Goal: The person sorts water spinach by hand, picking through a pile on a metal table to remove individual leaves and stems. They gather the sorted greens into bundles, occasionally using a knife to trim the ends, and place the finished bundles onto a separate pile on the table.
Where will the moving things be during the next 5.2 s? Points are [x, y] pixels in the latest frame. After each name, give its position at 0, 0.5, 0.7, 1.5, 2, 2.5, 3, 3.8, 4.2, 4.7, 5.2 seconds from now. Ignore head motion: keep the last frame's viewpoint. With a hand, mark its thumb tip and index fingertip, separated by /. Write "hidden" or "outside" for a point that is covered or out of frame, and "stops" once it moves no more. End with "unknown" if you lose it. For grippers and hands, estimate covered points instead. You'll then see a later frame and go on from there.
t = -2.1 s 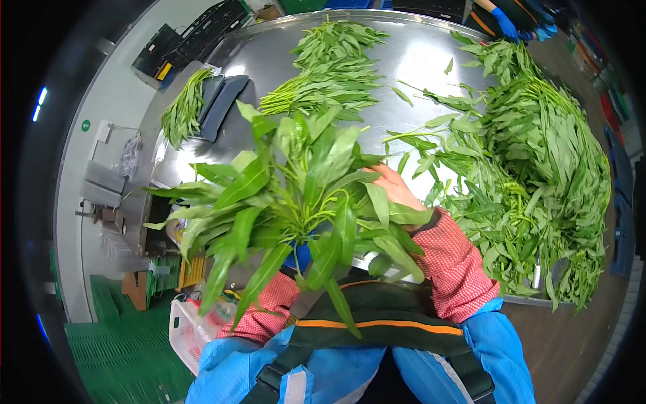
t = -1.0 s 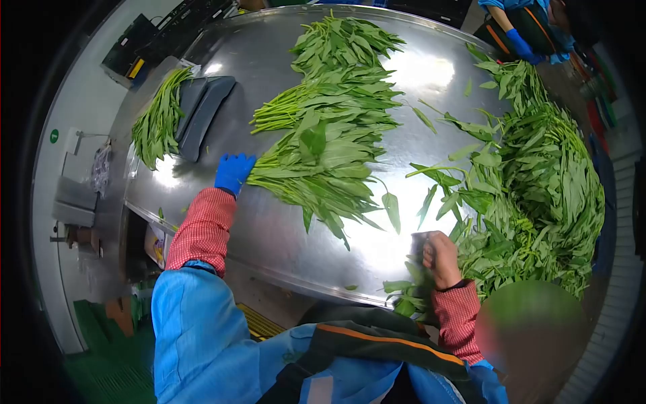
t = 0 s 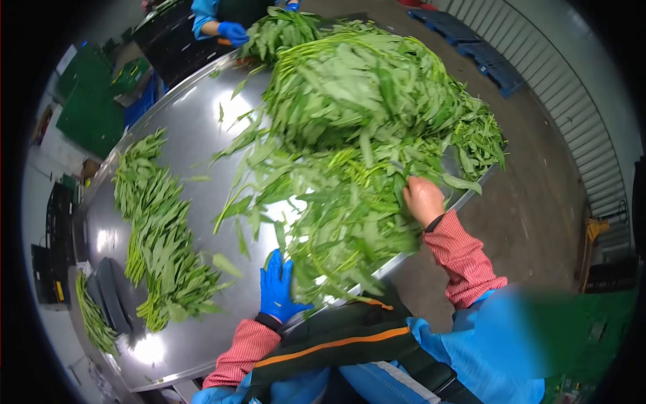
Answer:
water spinach bunch: hidden hidden hidden hidden hidden [434, 81] [456, 101] [435, 123] [323, 131] [312, 196] [312, 211]
curved knife with a silver handle: [450, 176] [471, 160] [488, 159] [495, 170] [453, 176] [453, 176] [453, 176] [441, 165] [435, 159] [417, 192] [375, 187]
heap of loose leaves and stem trimmings: [348, 227] [403, 191] [440, 182] [474, 117] stops
left hand: [309, 303]/[291, 260] [383, 206]/[395, 173] [427, 185]/[438, 161] [488, 139]/[485, 111] [433, 195]/[432, 188] [417, 191]/[413, 182] [420, 186]/[414, 179] [433, 111]/[426, 101] [350, 123]/[343, 108] [357, 191]/[347, 184] [356, 189]/[349, 185]
right hand: [406, 190]/[410, 188] [475, 157]/[473, 153] [493, 152]/[491, 150] [502, 156]/[502, 155] [468, 129]/[471, 126] [422, 57]/[435, 52] [464, 76]/[454, 77] [444, 131]/[444, 93] [452, 152]/[454, 139] [437, 191]/[437, 185] [383, 188]/[384, 185]

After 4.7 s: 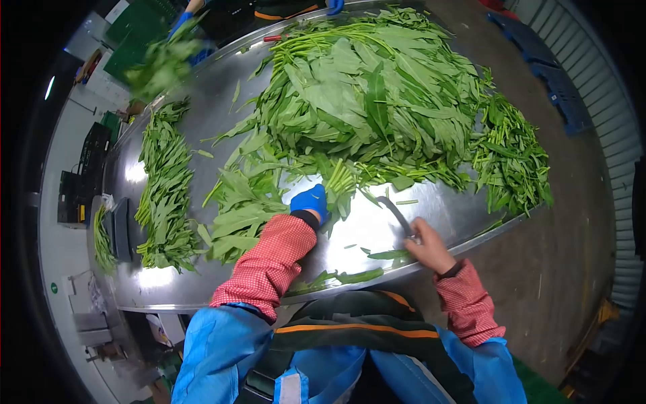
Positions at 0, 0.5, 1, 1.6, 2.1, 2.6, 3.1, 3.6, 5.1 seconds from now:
water spinach bunch: [278, 202] [276, 215] [271, 209] [267, 214] [272, 207] [273, 211] [266, 226] [252, 233] [237, 217]
curved knife with a silver handle: [404, 224] [359, 204] [406, 214] [422, 221] stops
left hand: [327, 207]/[319, 197] [327, 205]/[322, 198] [290, 182]/[291, 173] [249, 167]/[259, 158] [301, 248]/[286, 221] [262, 230]/[249, 204] [255, 252]/[254, 236] [245, 271]/[240, 246] [209, 249]/[207, 216]
right hand: [408, 239]/[412, 231] [355, 212]/[358, 209] [411, 237]/[422, 214] [278, 221]/[275, 179] [276, 224]/[274, 198] [294, 256]/[293, 248] [311, 198]/[316, 171] [300, 195]/[301, 181] [295, 209]/[304, 192]

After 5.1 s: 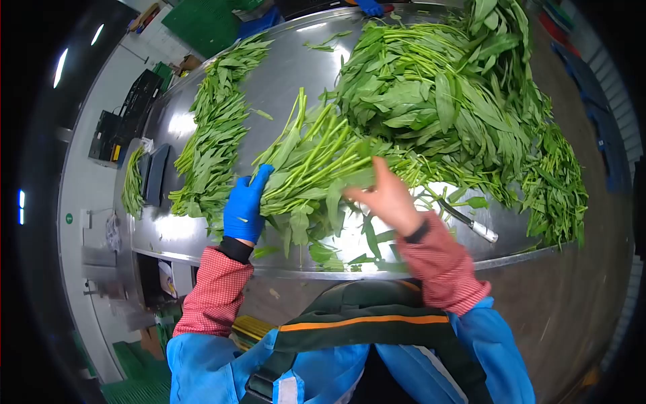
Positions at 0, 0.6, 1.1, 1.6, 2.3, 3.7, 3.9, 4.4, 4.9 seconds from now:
water spinach bunch: [298, 177] [298, 173] [299, 175] [293, 183] [296, 197] [281, 204] [280, 201] [289, 179] [297, 180]
left hand: [259, 204]/[268, 168] [267, 199]/[265, 165] [271, 201]/[265, 168] [269, 214]/[256, 179] [270, 229]/[272, 208] [272, 230]/[266, 202] [272, 227]/[268, 199] [269, 204]/[260, 171] [263, 206]/[271, 172]
right hand: [363, 182]/[373, 167] [364, 172]/[362, 176] [362, 177]/[357, 172] [366, 185]/[368, 169] [366, 168]/[353, 159] [423, 162]/[412, 164] [382, 185]/[376, 179] [358, 192]/[361, 204] [351, 185]/[349, 192]

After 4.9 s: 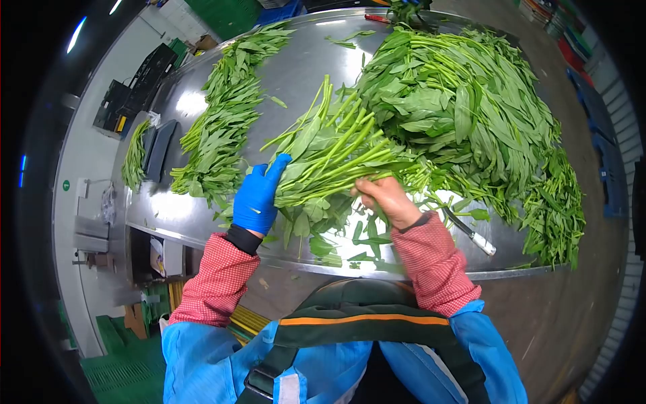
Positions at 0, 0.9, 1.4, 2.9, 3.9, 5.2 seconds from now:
water spinach bunch: [311, 170] [302, 184] [307, 185] [315, 200] [295, 193] [285, 208]
left hand: [272, 192]/[286, 158] [272, 190]/[290, 169] [274, 188]/[300, 167] [285, 200]/[310, 186] [286, 225]/[283, 195] [277, 242]/[300, 229]
right hand: [364, 181]/[361, 188] [390, 151]/[399, 154] [411, 138]/[412, 149] [406, 148]/[411, 137] [359, 192]/[357, 188] [422, 196]/[422, 184]

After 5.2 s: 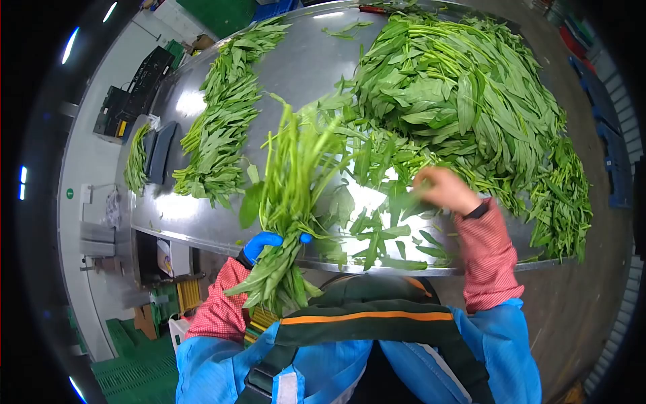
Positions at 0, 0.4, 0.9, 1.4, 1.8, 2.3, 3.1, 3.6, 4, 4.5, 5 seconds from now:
water spinach bunch: [286, 207] [287, 209] [278, 203] [267, 206] [332, 217] [366, 221] [350, 204] [343, 198] [329, 193] [320, 162] [316, 187]
left hand: [279, 242]/[302, 227] [275, 237]/[303, 220] [267, 231]/[299, 211] [257, 227]/[287, 210] [321, 257]/[334, 223] [334, 240]/[330, 195] [350, 187]/[331, 165] [357, 194]/[334, 161] [353, 214]/[329, 184] [280, 212]/[304, 212] [318, 251]/[334, 237]
right hand: [426, 191]/[426, 178] [373, 207]/[369, 217] [351, 211]/[332, 227] [362, 253]/[351, 242] [394, 158]/[350, 159] [414, 154]/[374, 155] [408, 149]/[367, 152] [392, 140]/[345, 148] [309, 171]/[314, 147] [285, 231]/[275, 229] [325, 247]/[335, 239]

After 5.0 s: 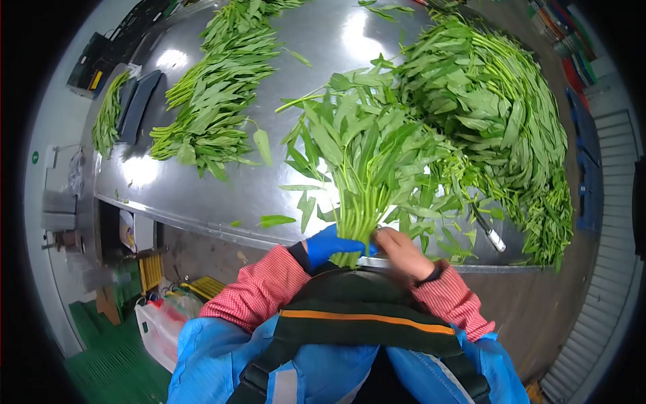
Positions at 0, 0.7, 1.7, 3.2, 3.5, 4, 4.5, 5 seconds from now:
water spinach bunch: [361, 172] [359, 177] [371, 158] [317, 211] [307, 215] [212, 181] [203, 197] [202, 199]
left hand: [362, 246]/[372, 229] [352, 246]/[359, 237] [351, 229]/[359, 213] [262, 207]/[262, 198] [250, 206]/[250, 197] [148, 163]/[154, 151] [157, 183]/[161, 177] [155, 164]/[157, 151]
right hand: [371, 243]/[375, 233] [385, 236]/[381, 234] [389, 207]/[385, 212] [351, 163]/[332, 161] [345, 163]/[328, 154] [334, 151]/[334, 137] [313, 183]/[309, 185] [392, 182]/[392, 180]

